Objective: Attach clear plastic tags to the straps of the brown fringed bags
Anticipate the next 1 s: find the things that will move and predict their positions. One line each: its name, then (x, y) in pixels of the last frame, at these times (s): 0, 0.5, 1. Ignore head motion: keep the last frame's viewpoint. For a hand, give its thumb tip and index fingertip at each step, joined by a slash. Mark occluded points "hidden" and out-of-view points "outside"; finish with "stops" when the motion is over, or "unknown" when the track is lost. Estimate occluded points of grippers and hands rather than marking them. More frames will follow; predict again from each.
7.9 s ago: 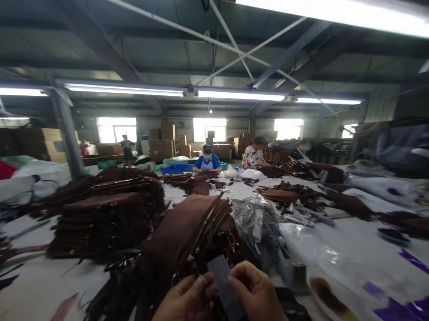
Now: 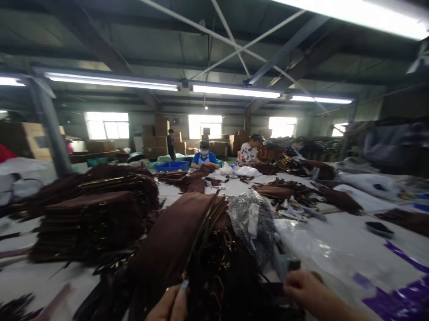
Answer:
right hand: (286, 287)/(289, 298) (186, 291)/(188, 302) (185, 297)/(185, 312)

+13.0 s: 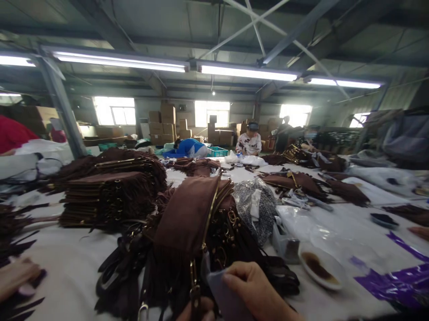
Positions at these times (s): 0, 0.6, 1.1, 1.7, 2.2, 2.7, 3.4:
clear plastic tag: (227, 296) outside outside outside outside outside outside
right hand: (223, 278)/(223, 287) outside outside outside outside outside outside

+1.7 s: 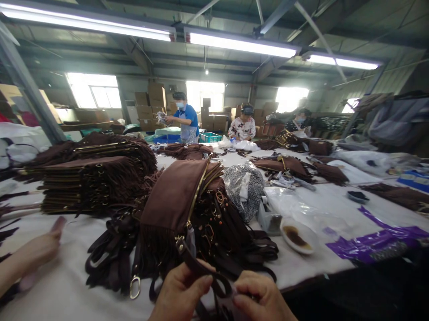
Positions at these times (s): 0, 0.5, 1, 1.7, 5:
clear plastic tag: (231, 301) (234, 297) (234, 300) (233, 302) (185, 282)
left hand: (212, 277)/(213, 273) (218, 273)/(217, 269) (219, 280)/(218, 279) (219, 277)/(217, 275) (171, 283)/(177, 288)
right hand: (234, 296)/(230, 303) (241, 297)/(237, 299) (238, 296)/(233, 300) (241, 308)/(226, 295) (187, 272)/(181, 259)

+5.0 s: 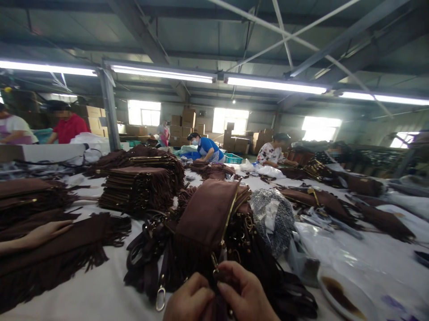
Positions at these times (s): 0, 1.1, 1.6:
clear plastic tag: (220, 301) (215, 298) (213, 289)
left hand: (207, 298)/(211, 306) (206, 278)/(211, 291) (206, 268)/(208, 277)
right hand: (223, 291)/(216, 275) (223, 279)/(208, 266) (220, 265)/(216, 274)

